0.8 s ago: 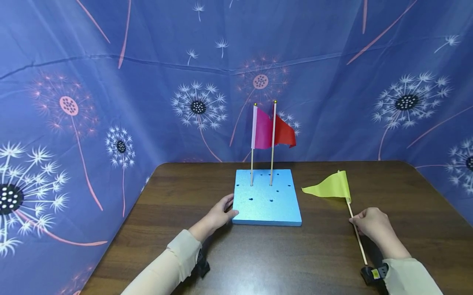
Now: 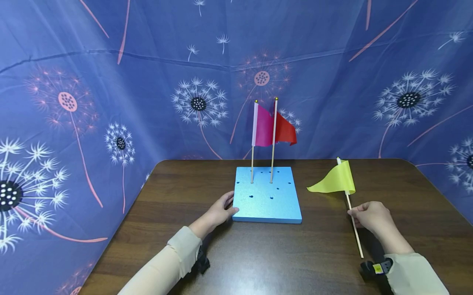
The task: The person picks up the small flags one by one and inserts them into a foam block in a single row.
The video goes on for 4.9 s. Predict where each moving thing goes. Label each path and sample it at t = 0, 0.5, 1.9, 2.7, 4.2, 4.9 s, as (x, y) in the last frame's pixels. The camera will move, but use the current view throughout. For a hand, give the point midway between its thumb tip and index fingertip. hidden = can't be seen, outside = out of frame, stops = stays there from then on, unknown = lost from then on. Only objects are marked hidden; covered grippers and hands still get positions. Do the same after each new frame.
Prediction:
small yellow-green flag: (344, 187) (347, 176) (340, 151) (332, 141) (317, 131) (313, 130)
right hand: (358, 217) (357, 203) (342, 179) (330, 168) (315, 158) (310, 155)

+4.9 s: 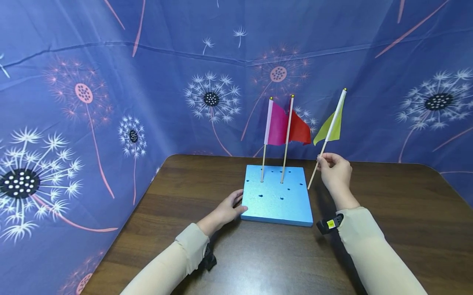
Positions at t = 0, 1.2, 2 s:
small yellow-green flag: (330, 130) (319, 128) (315, 129)
right hand: (326, 156) (315, 156) (313, 158)

